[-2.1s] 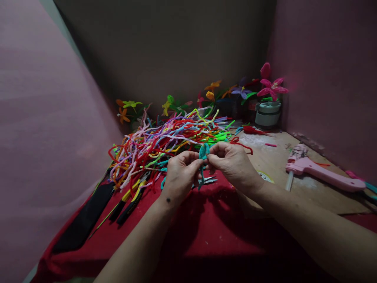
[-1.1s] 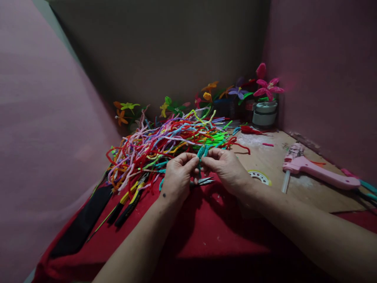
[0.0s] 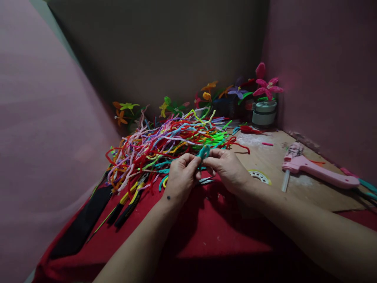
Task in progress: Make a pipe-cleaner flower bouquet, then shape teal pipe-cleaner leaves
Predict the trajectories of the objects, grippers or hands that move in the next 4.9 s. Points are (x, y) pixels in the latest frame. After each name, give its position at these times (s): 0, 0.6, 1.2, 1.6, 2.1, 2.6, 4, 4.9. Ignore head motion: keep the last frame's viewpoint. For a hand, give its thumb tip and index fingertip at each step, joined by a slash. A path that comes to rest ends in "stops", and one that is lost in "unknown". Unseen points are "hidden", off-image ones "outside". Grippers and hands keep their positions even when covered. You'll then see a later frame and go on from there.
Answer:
left hand: (203, 158)/(202, 165) (205, 158)/(202, 166) (203, 157)/(200, 164) (204, 158)/(202, 163) (205, 165)/(209, 164) (208, 165)/(205, 167) (202, 158)/(198, 165) (199, 161)/(196, 156)
right hand: (204, 162)/(206, 165) (208, 146)/(210, 152) (208, 145)/(210, 152) (207, 158)/(208, 153) (211, 163)/(214, 160) (209, 166)/(216, 162) (203, 151)/(207, 159) (200, 160)/(201, 164)

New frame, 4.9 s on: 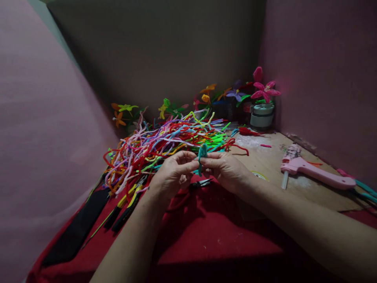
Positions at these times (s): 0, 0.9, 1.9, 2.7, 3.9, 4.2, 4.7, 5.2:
teal pipe-cleaner leaf: (201, 160) (195, 166) (196, 169) (197, 168) (203, 158) (204, 158) (207, 154) (203, 155)
left hand: (199, 163)/(196, 158) (197, 160)/(193, 168) (199, 163)/(195, 168) (199, 160)/(198, 169) (201, 164)/(200, 171) (201, 167)/(200, 173) (204, 166)/(203, 169) (200, 165)/(199, 166)
right hand: (200, 162)/(201, 165) (194, 171)/(199, 181) (194, 175)/(198, 177) (197, 176)/(202, 179) (200, 159)/(207, 167) stops

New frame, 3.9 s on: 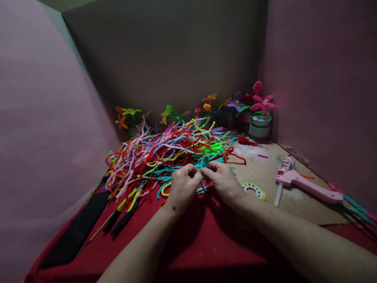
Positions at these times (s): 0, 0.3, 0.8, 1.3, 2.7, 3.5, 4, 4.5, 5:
teal pipe-cleaner leaf: (203, 167) (204, 167) (207, 164) (203, 164) (198, 175) (197, 174) (200, 171) (201, 168) (203, 167)
left hand: (201, 173)/(199, 179) (201, 175)/(200, 181) (204, 175)/(203, 177) (200, 174)/(199, 175) (197, 173)/(197, 176) (198, 170)/(196, 174) (198, 160)/(198, 166) (201, 168)/(197, 172) (202, 169)/(199, 173)
right hand: (201, 168)/(207, 176) (201, 170)/(207, 176) (202, 168)/(207, 173) (200, 169)/(206, 176) (197, 181)/(203, 187) (197, 182)/(201, 186) (200, 176)/(206, 180) (203, 166)/(204, 175) (202, 169)/(209, 173)

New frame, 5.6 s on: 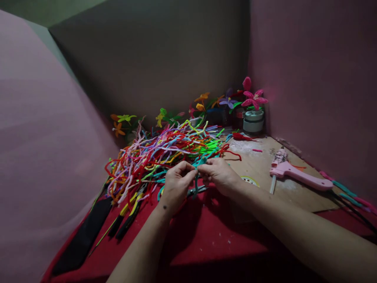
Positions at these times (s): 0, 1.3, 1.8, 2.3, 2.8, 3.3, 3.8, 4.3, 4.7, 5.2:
teal pipe-cleaner leaf: (198, 169) (198, 167) (194, 171) (194, 169) (197, 172) (201, 167) (205, 163) (203, 159) (207, 160) (206, 163)
left hand: (198, 171)/(196, 176) (201, 174)/(199, 178) (200, 179)/(197, 185) (200, 177)/(196, 184) (201, 177)/(200, 181) (201, 177)/(198, 183) (192, 178)/(191, 182) (191, 174)/(191, 178) (201, 180)/(197, 186) (207, 159)/(205, 158)
right hand: (199, 171)/(203, 173) (198, 168)/(203, 172) (195, 165)/(194, 169) (195, 166)/(192, 163) (195, 172)/(199, 174) (200, 164)/(204, 162) (203, 160)/(208, 156) (203, 159)/(207, 154) (204, 156)/(207, 155) (203, 165)/(207, 171)

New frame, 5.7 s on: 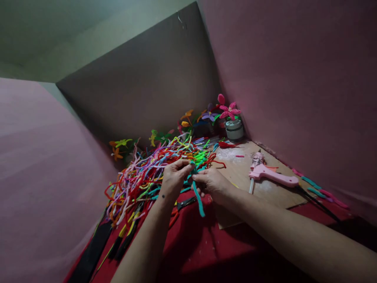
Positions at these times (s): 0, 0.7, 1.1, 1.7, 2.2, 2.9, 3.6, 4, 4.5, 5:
teal pipe-cleaner leaf: (194, 178) (193, 175) (192, 181) (192, 183) (193, 183) (190, 183) (191, 179) (191, 178) (194, 177) (189, 185)
left hand: (194, 166)/(194, 168) (195, 169)/(191, 176) (196, 178)/(192, 186) (195, 182)/(191, 190) (196, 184)/(191, 192) (193, 184)/(194, 192) (189, 183)/(192, 187) (189, 183)/(192, 187) (190, 179)/(193, 185) (190, 185)/(192, 189)
right hand: (192, 179)/(194, 184) (195, 173)/(196, 174) (194, 176)/(194, 173) (193, 179)/(198, 179) (192, 181)/(199, 180) (192, 183)/(193, 181) (191, 181)/(191, 181) (190, 182)/(191, 184) (194, 180)/(194, 181) (190, 185)/(190, 186)

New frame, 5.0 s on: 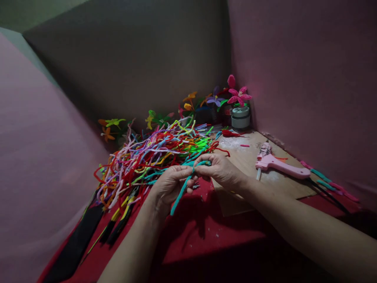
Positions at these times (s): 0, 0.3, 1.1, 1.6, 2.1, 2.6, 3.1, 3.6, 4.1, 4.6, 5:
teal pipe-cleaner leaf: (194, 170) (193, 172) (195, 173) (198, 168) (197, 168) (196, 169) (196, 170) (197, 168) (197, 167) (199, 167) (202, 166)
left hand: (195, 170)/(196, 174) (196, 175)/(195, 178) (197, 177)/(195, 182) (195, 174)/(197, 174) (193, 177)/(196, 178) (196, 170)/(196, 174) (194, 178)/(192, 180) (198, 175)/(190, 179) (196, 177)/(191, 179) (191, 177)/(192, 181) (194, 175)/(194, 179)
right hand: (195, 170)/(195, 172) (195, 173)/(193, 174) (198, 177)/(202, 180) (199, 171)/(202, 172) (200, 172)/(203, 174) (198, 170)/(203, 173) (195, 174)/(195, 176) (197, 173)/(197, 174) (196, 174)/(197, 176) (198, 173)/(201, 176) (199, 172)/(205, 173)

